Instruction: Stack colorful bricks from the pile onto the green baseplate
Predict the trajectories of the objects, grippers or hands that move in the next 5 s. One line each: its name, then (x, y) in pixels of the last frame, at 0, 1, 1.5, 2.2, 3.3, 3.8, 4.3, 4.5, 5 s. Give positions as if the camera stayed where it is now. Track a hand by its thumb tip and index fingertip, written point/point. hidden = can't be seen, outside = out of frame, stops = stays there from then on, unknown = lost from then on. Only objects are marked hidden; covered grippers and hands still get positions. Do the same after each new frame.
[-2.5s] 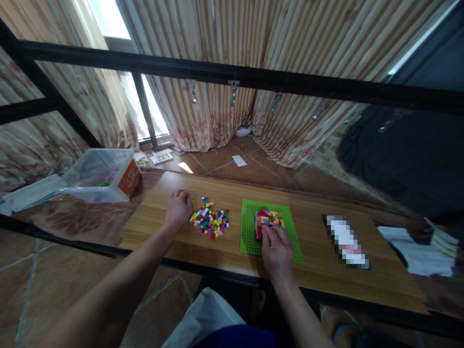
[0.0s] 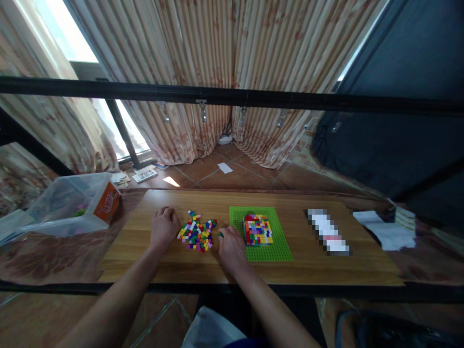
right hand: (224, 237)/(217, 234) (222, 231)/(215, 229) (216, 236)/(210, 229) (220, 232)/(220, 233) (217, 232)/(217, 233) (226, 245)/(222, 241) (253, 239)/(251, 233) (253, 237)/(253, 234) (250, 233)/(246, 235)

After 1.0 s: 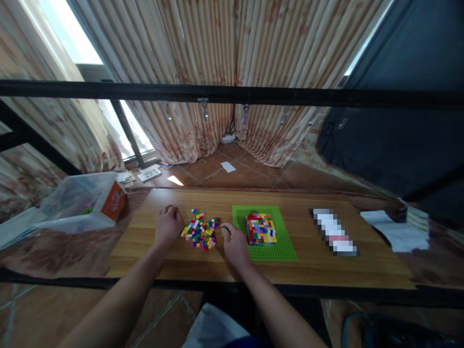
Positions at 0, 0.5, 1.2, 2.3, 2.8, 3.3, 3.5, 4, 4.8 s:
right hand: (225, 230)/(218, 228) (220, 235)/(213, 228) (223, 231)/(223, 232) (220, 231)/(221, 232) (229, 244)/(225, 240) (257, 239)/(254, 232) (256, 237)/(256, 234) (253, 232)/(249, 235) (252, 236)/(248, 237)

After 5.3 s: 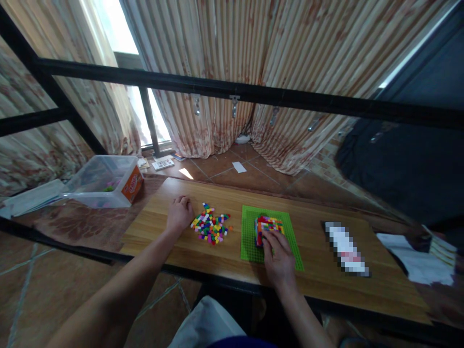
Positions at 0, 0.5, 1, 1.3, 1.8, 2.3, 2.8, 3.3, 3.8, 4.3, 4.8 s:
left hand: (189, 205)/(192, 202) (187, 200)/(189, 198) (278, 216)/(277, 203) (289, 218)/(278, 216) (287, 221)/(276, 222) (286, 220)/(275, 222) (285, 217)/(271, 223) (278, 220)/(268, 225) (277, 219)/(268, 224) (282, 212)/(271, 214) (212, 244)/(217, 245)
right hand: (267, 240)/(261, 232) (306, 254)/(300, 248) (303, 238)/(296, 236) (304, 238)/(296, 235) (302, 239)/(294, 236) (303, 239)/(295, 236) (302, 238)/(293, 235) (302, 238)/(293, 236) (302, 238)/(293, 236) (302, 238)/(294, 236) (301, 241)/(296, 238)

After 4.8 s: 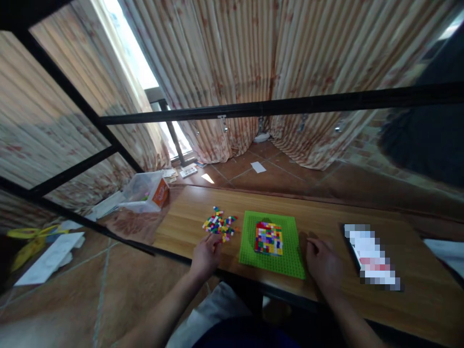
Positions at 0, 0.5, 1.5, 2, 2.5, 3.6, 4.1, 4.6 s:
small orange brick: (236, 233) (238, 237) (241, 247) (251, 243) (258, 240) (257, 235) hidden hidden
left hand: (218, 243)/(223, 244) (236, 234)/(238, 233) (250, 243)/(257, 244) (253, 244)/(258, 236) (258, 244)/(256, 234) (257, 236)/(254, 231) (260, 235)/(257, 229) (260, 233)/(259, 227)

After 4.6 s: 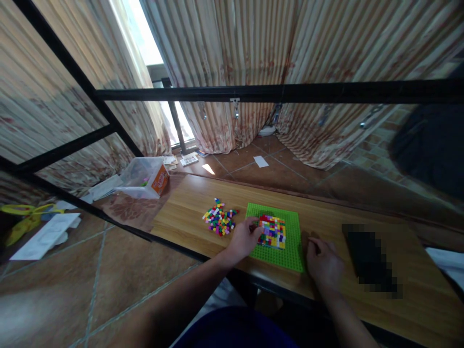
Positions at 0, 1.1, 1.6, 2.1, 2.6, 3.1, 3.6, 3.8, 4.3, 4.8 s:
small red brick: hidden hidden hidden hidden hidden hidden (246, 228) (258, 229) stops
left hand: (261, 228)/(260, 223) (232, 226)/(235, 225) (234, 220)/(238, 221) (233, 229)/(238, 227) (234, 225)/(235, 223) (233, 223)/(232, 226) (244, 227)/(244, 226) (257, 233)/(256, 237) (259, 232)/(266, 234) (259, 232)/(264, 237)

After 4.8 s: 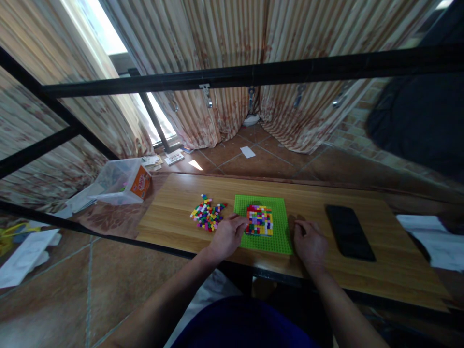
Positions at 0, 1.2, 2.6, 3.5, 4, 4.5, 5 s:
left hand: (246, 224)/(252, 227) (250, 226)/(253, 226) (252, 224)/(249, 220) (218, 230)/(219, 228) (218, 225)/(220, 225) (239, 224)/(244, 224) (255, 227)/(257, 228)

